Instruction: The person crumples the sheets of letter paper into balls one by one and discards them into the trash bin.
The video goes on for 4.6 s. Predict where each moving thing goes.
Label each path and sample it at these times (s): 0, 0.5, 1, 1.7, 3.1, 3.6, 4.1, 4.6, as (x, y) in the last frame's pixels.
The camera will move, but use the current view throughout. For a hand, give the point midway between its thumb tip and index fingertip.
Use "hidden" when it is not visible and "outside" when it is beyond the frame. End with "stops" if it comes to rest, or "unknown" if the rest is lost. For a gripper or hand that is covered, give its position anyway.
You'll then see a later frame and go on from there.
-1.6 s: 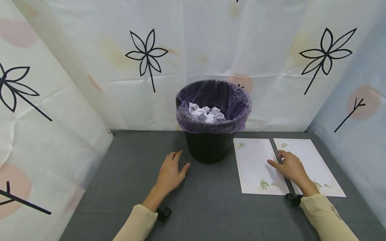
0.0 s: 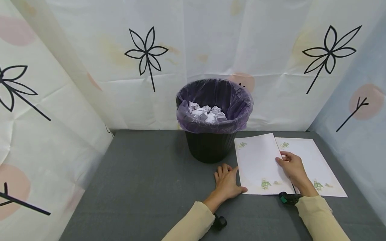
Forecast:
white floral letter paper: (262, 164) (270, 155) (269, 156) (237, 154) (220, 137) (224, 137) (228, 139) (223, 143)
left hand: (242, 178) (242, 166) (233, 158) (198, 146) (196, 143) (200, 145) (209, 142) (216, 144)
right hand: (279, 157) (283, 160) (295, 151) (270, 154) (241, 146) (238, 140) (235, 142) (236, 138)

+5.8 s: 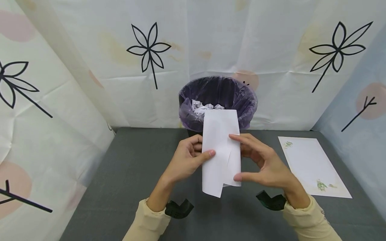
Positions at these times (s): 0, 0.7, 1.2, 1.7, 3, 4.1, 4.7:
white floral letter paper: (221, 151) (223, 151) (225, 148) (230, 142) (231, 145) (230, 147) (232, 143)
left hand: (213, 151) (217, 148) (220, 149) (223, 144) (222, 145) (226, 143) (220, 137)
right hand: (232, 157) (236, 164) (237, 158) (237, 154) (241, 141) (239, 151) (240, 148)

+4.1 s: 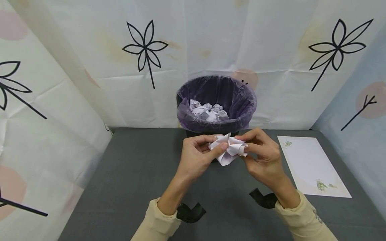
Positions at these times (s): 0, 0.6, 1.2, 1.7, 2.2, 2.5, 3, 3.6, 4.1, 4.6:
left hand: (224, 144) (219, 138) (218, 144) (221, 143) (226, 146) (225, 147) (223, 147) (226, 149) (224, 143) (224, 141)
right hand: (238, 153) (239, 149) (236, 153) (235, 145) (233, 145) (234, 144) (235, 143) (229, 145) (230, 145) (239, 143)

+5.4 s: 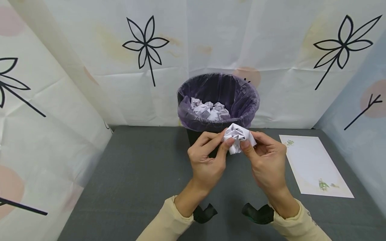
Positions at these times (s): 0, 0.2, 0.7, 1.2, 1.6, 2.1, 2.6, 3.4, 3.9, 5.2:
white floral letter paper: (238, 137) (238, 135) (236, 136) (233, 138) (236, 138) (236, 141) (229, 144) stops
right hand: (240, 136) (241, 135) (239, 136) (236, 143) (240, 145) (237, 140) (229, 147) stops

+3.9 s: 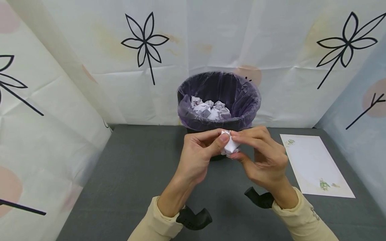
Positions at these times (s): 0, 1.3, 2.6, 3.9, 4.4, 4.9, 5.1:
white floral letter paper: (229, 143) (231, 143) (230, 105) (224, 52) hidden hidden hidden
left hand: (228, 134) (227, 135) (226, 104) (217, 51) (210, 61) (212, 93) (217, 107)
right hand: (232, 147) (232, 148) (236, 106) (225, 52) (231, 67) (259, 87) (274, 98)

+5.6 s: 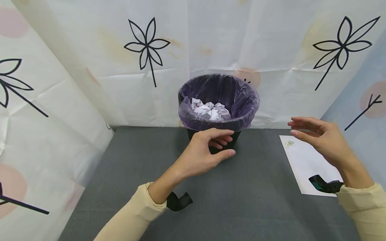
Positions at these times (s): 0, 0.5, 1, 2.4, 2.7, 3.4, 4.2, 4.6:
white floral letter paper: (313, 165) (313, 165) (315, 165) (277, 172) (277, 171) (282, 157) (276, 144) (262, 141)
left hand: (234, 144) (244, 165) (254, 178) (262, 193) unknown
right hand: (293, 128) (317, 152) (324, 164) (287, 170) (290, 164) unknown

